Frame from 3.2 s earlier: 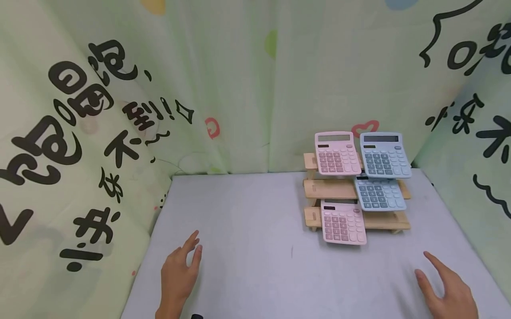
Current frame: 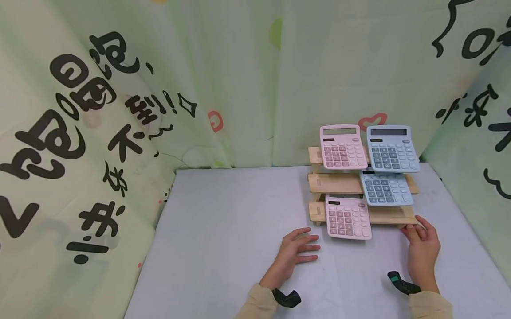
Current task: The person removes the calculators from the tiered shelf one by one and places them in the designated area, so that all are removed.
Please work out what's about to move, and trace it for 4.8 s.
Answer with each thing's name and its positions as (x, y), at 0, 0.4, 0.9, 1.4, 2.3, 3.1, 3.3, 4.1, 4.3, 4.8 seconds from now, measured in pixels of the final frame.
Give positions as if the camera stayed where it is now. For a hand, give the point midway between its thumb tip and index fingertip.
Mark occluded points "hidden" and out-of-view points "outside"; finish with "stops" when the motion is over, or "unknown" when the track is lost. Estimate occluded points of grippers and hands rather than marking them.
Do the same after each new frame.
pink calculator: (347, 215) (347, 215) (347, 215) (347, 215) (348, 215) (346, 218) (344, 218) (335, 222) (327, 221) (308, 214)
left hand: (316, 230) (322, 229) (328, 227) (335, 226) (339, 224) (336, 228) (334, 228) (324, 232) (317, 232) (299, 225)

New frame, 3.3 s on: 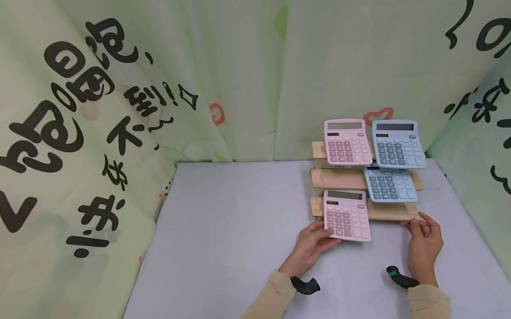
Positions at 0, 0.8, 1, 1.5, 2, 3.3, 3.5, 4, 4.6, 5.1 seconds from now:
pink calculator: (347, 214) (337, 218) (329, 217) (310, 210) (298, 204) (240, 190) (234, 189) (225, 188) stops
left hand: (336, 224) (326, 228) (319, 228) (301, 221) (290, 215) (236, 202) (230, 201) (221, 199) stops

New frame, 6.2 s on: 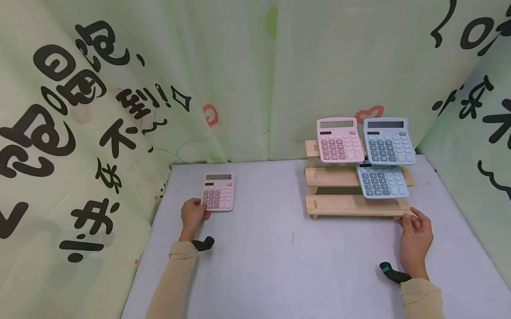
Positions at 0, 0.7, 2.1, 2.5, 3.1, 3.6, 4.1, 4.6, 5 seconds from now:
left hand: (212, 202) (212, 205) (241, 165) (262, 149) (289, 142) (310, 135) (323, 127) (326, 132) (325, 133)

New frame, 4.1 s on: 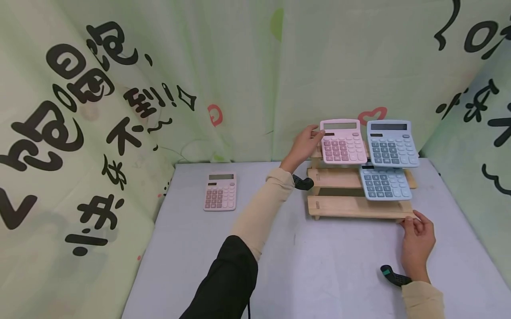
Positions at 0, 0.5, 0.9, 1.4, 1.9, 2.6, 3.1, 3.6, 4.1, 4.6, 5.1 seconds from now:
pink calculator: (343, 142) (343, 142) (342, 142) (334, 141) (324, 141) (314, 143) (304, 144) (291, 149) (282, 158) (273, 173) (265, 183)
left hand: (326, 129) (329, 134) (328, 134) (320, 133) (311, 133) (302, 136) (293, 137) (282, 142) (272, 151) (265, 164) (257, 175)

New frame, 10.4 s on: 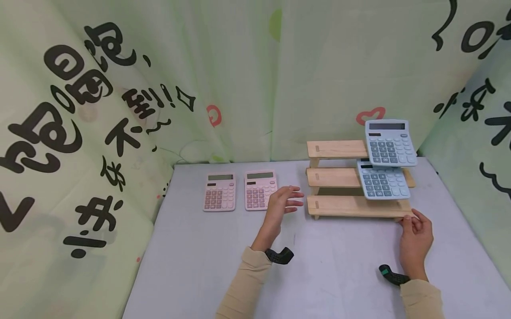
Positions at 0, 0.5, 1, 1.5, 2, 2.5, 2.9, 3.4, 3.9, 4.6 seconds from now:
left hand: (303, 188) (316, 191) (328, 193) (338, 193) (347, 190) (353, 186) (355, 187) (359, 186) (367, 188) (377, 186)

